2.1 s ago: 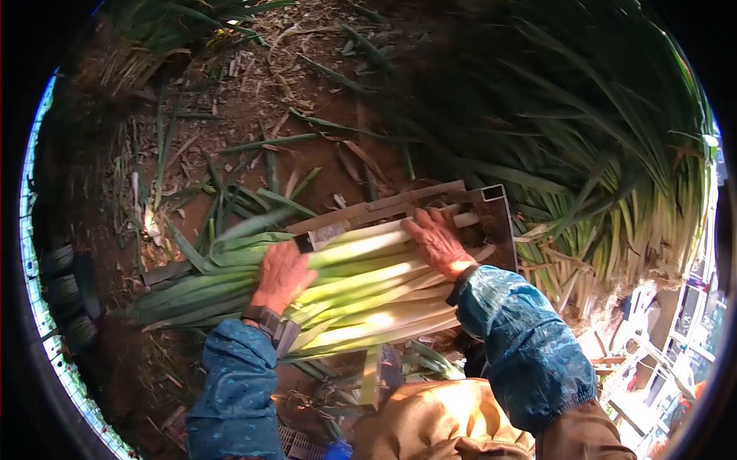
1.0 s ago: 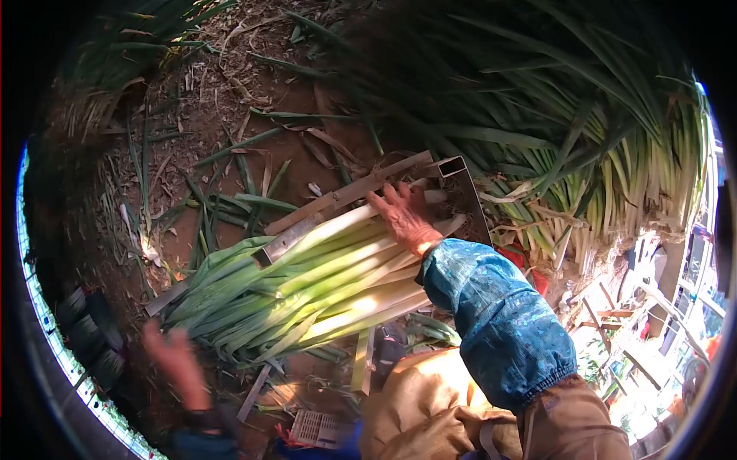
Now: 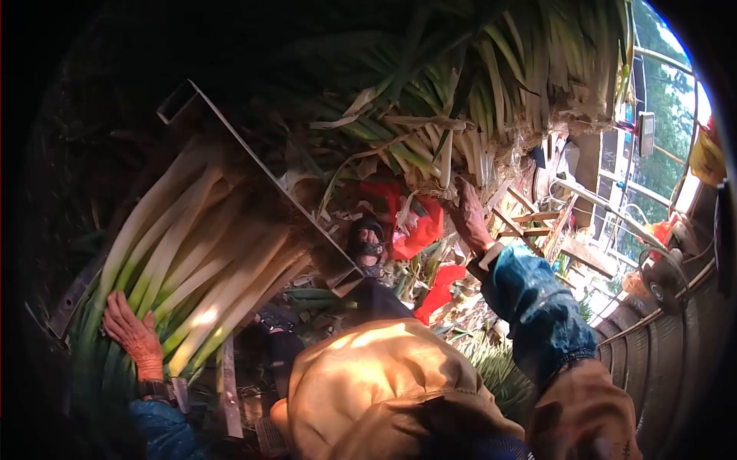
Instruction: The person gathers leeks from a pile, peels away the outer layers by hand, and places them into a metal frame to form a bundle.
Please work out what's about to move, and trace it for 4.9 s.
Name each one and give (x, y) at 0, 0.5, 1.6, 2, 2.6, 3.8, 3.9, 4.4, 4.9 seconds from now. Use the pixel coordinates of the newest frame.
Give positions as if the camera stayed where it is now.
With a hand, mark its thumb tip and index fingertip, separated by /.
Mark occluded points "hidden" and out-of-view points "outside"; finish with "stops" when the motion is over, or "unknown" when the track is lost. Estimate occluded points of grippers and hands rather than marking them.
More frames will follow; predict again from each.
small bunch of leeks with roots: hidden hidden (385, 143) (419, 162) (503, 276) (477, 263) (455, 244) stops
left hand: (145, 307)/(117, 290) (145, 307)/(118, 288) (154, 311)/(119, 293) (132, 387)/(98, 376) (497, 278)/(492, 264) (473, 272)/(472, 267) stops
right hand: (439, 204)/(454, 180) (412, 362)/(407, 350) (430, 183)/(447, 158) (463, 204)/(458, 178) (525, 318)/(505, 310) (491, 348)/(492, 343) (508, 348)/(511, 342) (468, 251)/(472, 220) (518, 219)/(526, 206)

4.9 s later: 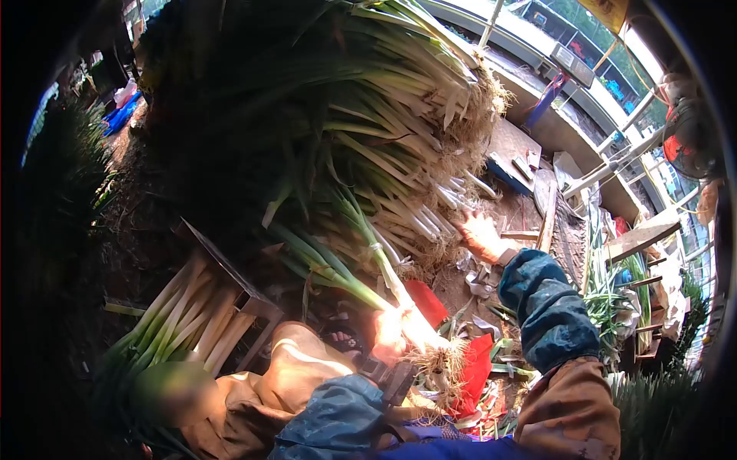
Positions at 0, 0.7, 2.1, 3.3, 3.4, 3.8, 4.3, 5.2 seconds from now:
small bunch of leeks with roots: (371, 282) (366, 284) (405, 294) (400, 296) (400, 291) (426, 302) (374, 329) (134, 364)
dry brown leek leaf: hidden hidden hidden hidden hidden hidden (223, 409) (99, 303)
left hand: (411, 308)/(414, 307) (402, 301)/(401, 306) (418, 296)/(434, 294) (337, 297)/(334, 285) (315, 282)/(320, 276) (387, 323)/(375, 306) (428, 338)/(427, 297) (110, 424)/(116, 418)
right hand: (459, 239)/(457, 222) (417, 332)/(399, 337) (475, 325)/(460, 328) (485, 342)/(471, 335) (498, 344)/(482, 345) (503, 359)/(491, 336) (354, 437)/(351, 389) (160, 317)/(138, 315)

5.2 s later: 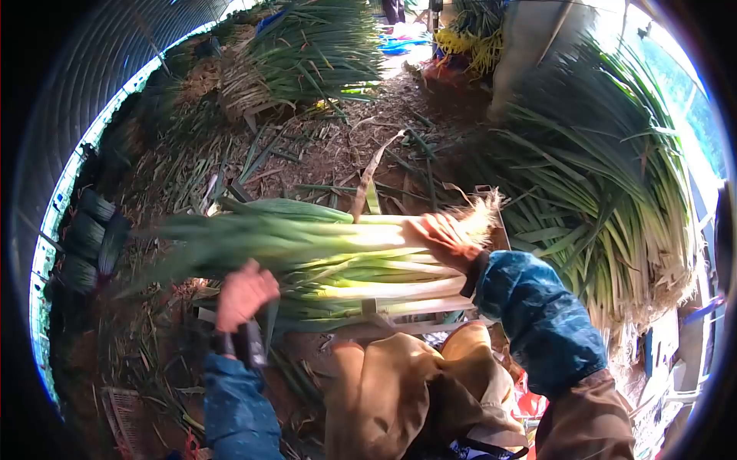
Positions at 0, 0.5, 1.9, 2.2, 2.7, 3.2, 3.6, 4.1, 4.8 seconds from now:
left hand: (243, 256)/(255, 258) (389, 221)/(385, 222) (226, 256)/(224, 258) (226, 260)/(217, 253) (309, 272)/(306, 261) (343, 308)/(343, 301) (359, 318)/(355, 298) (358, 303)/(358, 287) (339, 283)/(337, 267)
right hand: (427, 241)/(410, 220) (447, 258)/(434, 236) (446, 272)/(435, 240) (442, 249)/(441, 236) (454, 266)/(448, 244) (450, 305)/(446, 292) (445, 308)/(440, 294) (446, 301)/(435, 284) (428, 266)/(421, 253)

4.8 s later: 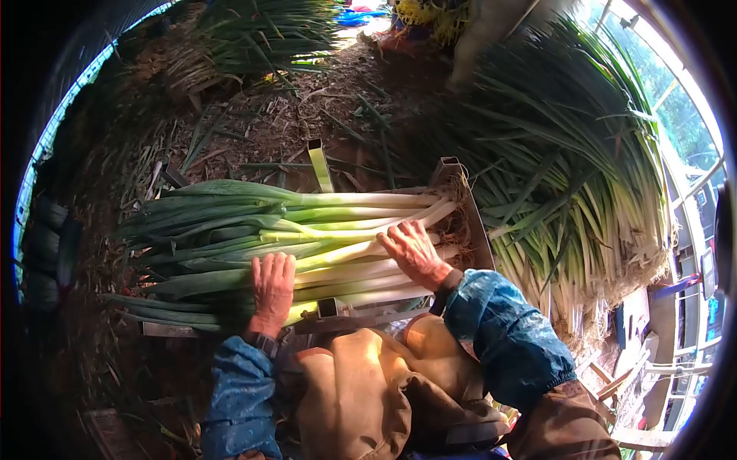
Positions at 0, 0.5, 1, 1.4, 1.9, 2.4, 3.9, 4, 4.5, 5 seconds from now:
single long leek: hidden hidden hidden hidden hidden hidden (573, 314) (589, 338) (596, 350) (604, 367)
left hand: (291, 276)/(288, 258) (315, 298)/(310, 275) (327, 278)/(323, 241) (332, 273)/(318, 238) (240, 451)/(210, 434) outside/(236, 449) (641, 405)/(648, 378) (645, 429)/(654, 405) unknown
right hand: (392, 250)/(383, 235) (411, 281)/(401, 269) (405, 252)/(398, 230) (373, 263)/(366, 234) (423, 218)/(417, 193) (583, 312)/(590, 294) (587, 379)/(579, 379) (602, 405)/(596, 405) outside unknown

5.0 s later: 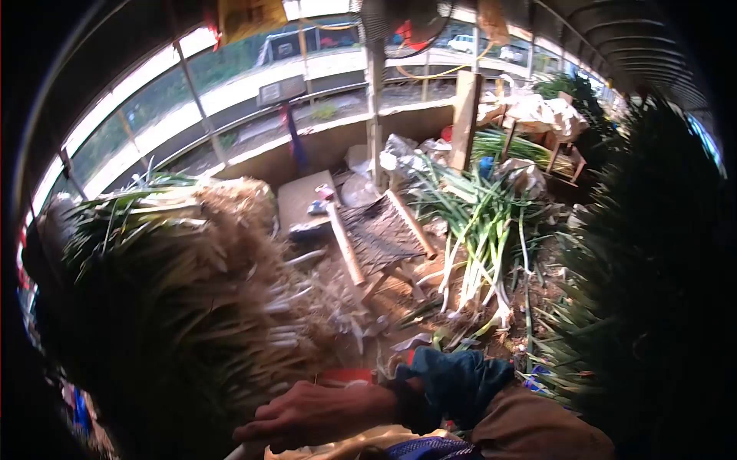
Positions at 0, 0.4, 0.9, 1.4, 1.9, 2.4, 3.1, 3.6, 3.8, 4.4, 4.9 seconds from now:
single long leek: (242, 452) hidden outside outside outside outside hidden hidden hidden hidden hidden

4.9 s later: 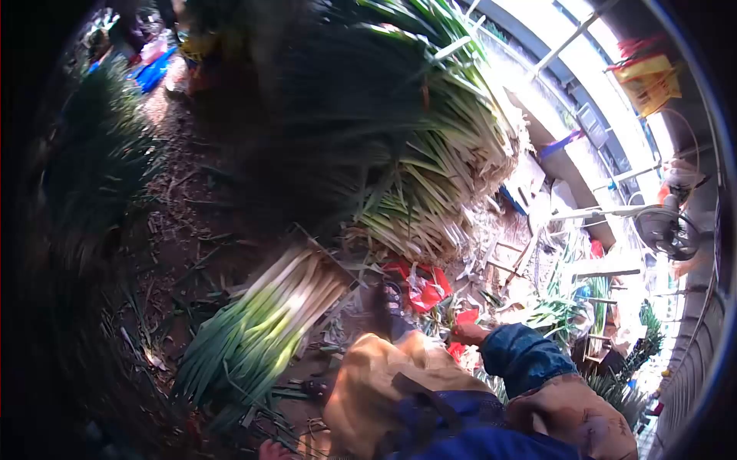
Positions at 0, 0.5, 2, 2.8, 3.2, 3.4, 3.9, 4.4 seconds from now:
small bunch of leeks with roots: hidden (382, 226) (369, 248) (339, 243) (372, 248) (386, 247) (392, 243) (372, 237)
left hand: (277, 448)/(277, 438) (347, 351)/(346, 349) (399, 272)/(401, 266) (419, 257)/(417, 245) (431, 279)/(425, 272) (434, 273)/(430, 268) (446, 273)/(442, 269) (384, 249)/(397, 241)
right hand: (452, 337)/(454, 337) (393, 255)/(394, 251) (413, 285)/(410, 287) (409, 284)/(393, 265) (458, 290)/(466, 284) (468, 286)/(476, 283) (465, 280)/(447, 283) (501, 322)/(483, 292)

